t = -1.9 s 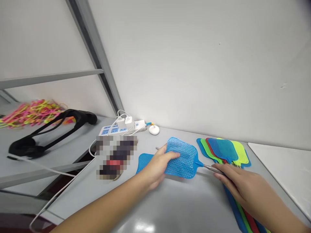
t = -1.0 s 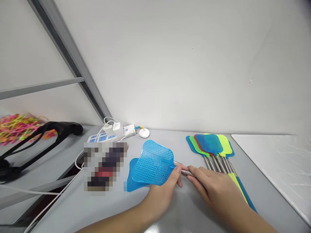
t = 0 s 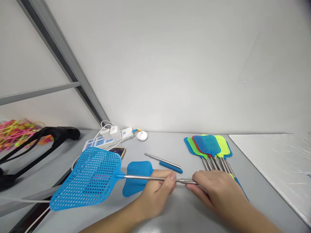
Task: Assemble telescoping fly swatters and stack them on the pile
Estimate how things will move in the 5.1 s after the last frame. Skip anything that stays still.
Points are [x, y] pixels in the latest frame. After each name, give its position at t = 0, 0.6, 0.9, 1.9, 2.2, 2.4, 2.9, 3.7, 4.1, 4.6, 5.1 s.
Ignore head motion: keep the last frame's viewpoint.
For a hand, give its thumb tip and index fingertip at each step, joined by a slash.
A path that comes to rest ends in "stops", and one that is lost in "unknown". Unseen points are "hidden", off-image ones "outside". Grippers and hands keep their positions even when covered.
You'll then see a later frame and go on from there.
blue telescoping fly swatter: [163, 179] [156, 158] [146, 168] [136, 160] [135, 160] [135, 149] [134, 153] [131, 149] [131, 148] [132, 162] [150, 149]
left hand: [175, 172]/[168, 194] [150, 150]/[151, 170] [172, 163]/[168, 185] [158, 152]/[158, 171] [159, 151]/[155, 170] [150, 141]/[143, 158] [149, 144]/[148, 161] [128, 138]/[133, 154] [127, 138]/[130, 153] [149, 151]/[150, 170] [129, 139]/[137, 153]
right hand: [188, 186]/[200, 192] [206, 165]/[214, 167] [192, 176]/[191, 170] [202, 166]/[202, 161] [199, 164]/[208, 170] [211, 155]/[219, 159] [205, 160]/[206, 159] [212, 154]/[214, 152] [221, 149]/[222, 147] [193, 172]/[201, 175] [222, 149]/[222, 148]

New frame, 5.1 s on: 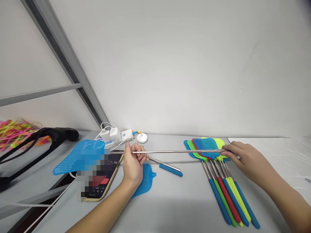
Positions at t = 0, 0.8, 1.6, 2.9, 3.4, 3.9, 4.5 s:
blue telescoping fly swatter: [151, 152] [166, 151] [176, 187] [221, 166] [227, 169] [230, 170] [223, 169]
left hand: [130, 142]/[138, 156] [126, 145]/[137, 148] [162, 179]/[179, 181] [183, 190]/[186, 195] [181, 189]/[184, 193] [179, 184]/[183, 188] [165, 165]/[167, 166]
right hand: [222, 153]/[222, 152] [220, 151]/[226, 154] [183, 188]/[187, 198] [235, 181]/[223, 170] [236, 184]/[225, 172] [230, 171]/[229, 169] [229, 173]/[229, 176]

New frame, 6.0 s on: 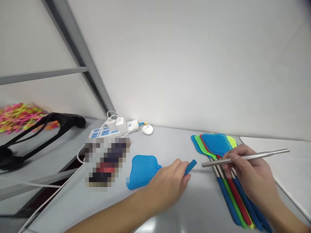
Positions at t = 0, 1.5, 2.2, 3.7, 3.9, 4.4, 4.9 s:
blue mesh swatter head: [143, 170] [143, 170] [143, 170] [143, 170] [143, 170] [144, 173] [154, 186]
telescoping metal rod: [245, 157] [208, 172] [190, 166] [186, 165] [186, 166] [193, 158] [193, 177]
blue handle grip: [190, 168] [192, 185] hidden hidden [204, 185] [218, 170] [222, 178]
left hand: [187, 176]/[189, 168] [202, 191]/[195, 181] [194, 169]/[197, 184] [190, 171]/[196, 181] [183, 163]/[188, 167] [158, 175]/[163, 157] [168, 182]/[169, 173]
right hand: [230, 152]/[231, 160] [196, 179]/[194, 186] [187, 189]/[177, 183] [186, 190]/[180, 194] [198, 187]/[189, 181] [214, 171]/[205, 163] [213, 180]/[207, 179]

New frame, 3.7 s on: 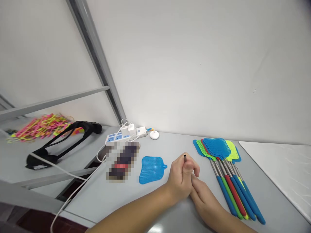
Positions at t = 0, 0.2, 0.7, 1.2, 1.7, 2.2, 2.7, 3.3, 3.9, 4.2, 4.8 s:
blue mesh swatter head: [152, 169] [152, 169] [152, 170] [161, 180] [163, 183] [164, 186] [171, 137] [168, 150] [169, 136] [161, 145] [163, 143]
telescoping metal rod: [185, 160] [185, 160] [191, 156] [192, 172] [193, 176] [194, 178] [198, 152] [197, 160] [197, 151] [189, 156] [192, 161]
blue handle grip: hidden [201, 178] [213, 166] [217, 173] [218, 176] [216, 178] [220, 162] [218, 168] [217, 162] [205, 164] [208, 172]
left hand: [188, 162]/[193, 172] [182, 157]/[187, 162] [164, 172]/[168, 158] [173, 176]/[173, 170] [176, 181]/[178, 178] [180, 181]/[180, 183] [168, 142]/[156, 129] [174, 148]/[173, 148] [157, 134]/[152, 130] [169, 144]/[178, 149] [176, 148]/[183, 153]
right hand: [187, 182]/[182, 187] [196, 178]/[190, 175] [209, 167]/[202, 161] [209, 175]/[205, 175] [210, 178]/[209, 180] [208, 180]/[206, 182] [213, 163]/[210, 158] [212, 168]/[207, 165] [213, 163]/[209, 158] [209, 165]/[202, 159] [204, 170]/[203, 179]

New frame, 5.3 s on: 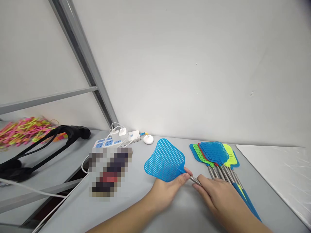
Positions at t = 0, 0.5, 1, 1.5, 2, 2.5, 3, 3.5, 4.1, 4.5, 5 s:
blue mesh swatter head: [166, 161] [134, 139] [115, 134] [111, 169] [94, 166] [75, 145] [31, 169] [43, 146] [51, 141] [51, 139] [65, 156]
telescoping metal rod: [195, 180] [185, 160] [178, 153] [190, 177] [187, 164] [181, 150] [156, 169] [154, 155] [156, 149] [154, 152] [155, 168]
blue handle grip: hidden hidden hidden [268, 185] [272, 168] [307, 160] [277, 171] [259, 165] [269, 160] [271, 165] [246, 181]
left hand: [188, 175]/[191, 174] [155, 144]/[155, 144] [133, 133]/[136, 138] [180, 168]/[175, 187] [169, 157]/[160, 173] [136, 138]/[135, 155] [166, 159]/[163, 179] [150, 144]/[148, 161] [140, 138]/[143, 153] [147, 141]/[151, 156] [178, 163]/[175, 181]
right hand: [196, 185]/[202, 193] [208, 174]/[218, 182] [219, 168]/[227, 175] [205, 182]/[209, 184] [215, 169]/[226, 173] [238, 155]/[244, 159] [215, 171]/[222, 173] [218, 163]/[226, 167] [226, 159]/[232, 162] [224, 162]/[230, 165] [202, 176]/[212, 183]

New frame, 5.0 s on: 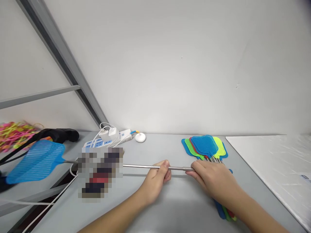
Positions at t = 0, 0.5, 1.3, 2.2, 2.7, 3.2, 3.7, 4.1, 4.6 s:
blue mesh swatter head: [37, 162] [100, 146] [142, 170] [150, 157] [213, 136] [203, 142] [188, 140] [138, 159] [138, 156]
telescoping metal rod: [143, 166] [174, 148] [175, 184] [177, 179] [231, 154] [219, 164] [200, 158] [167, 167] [164, 155]
blue handle grip: [230, 171] hidden hidden hidden [265, 209] [246, 204] hidden hidden hidden
bunch of multicolored fly swatters: [213, 164] [213, 164] [213, 164] [213, 164] [213, 164] [213, 164] [197, 164] [159, 167] [156, 156]
left hand: [166, 160]/[164, 177] [113, 137]/[126, 144] [161, 169]/[178, 176] [167, 164]/[181, 165] [177, 173]/[184, 175] [181, 180]/[185, 184] [183, 185]/[187, 191] [175, 174]/[169, 152] [161, 161]/[159, 148]
right hand: [190, 170]/[200, 175] [223, 151]/[236, 157] [176, 185]/[181, 191] [182, 187]/[178, 185] [228, 156]/[226, 155] [213, 161]/[222, 163] [192, 166]/[203, 157] [167, 170]/[166, 161] [169, 158]/[164, 154]

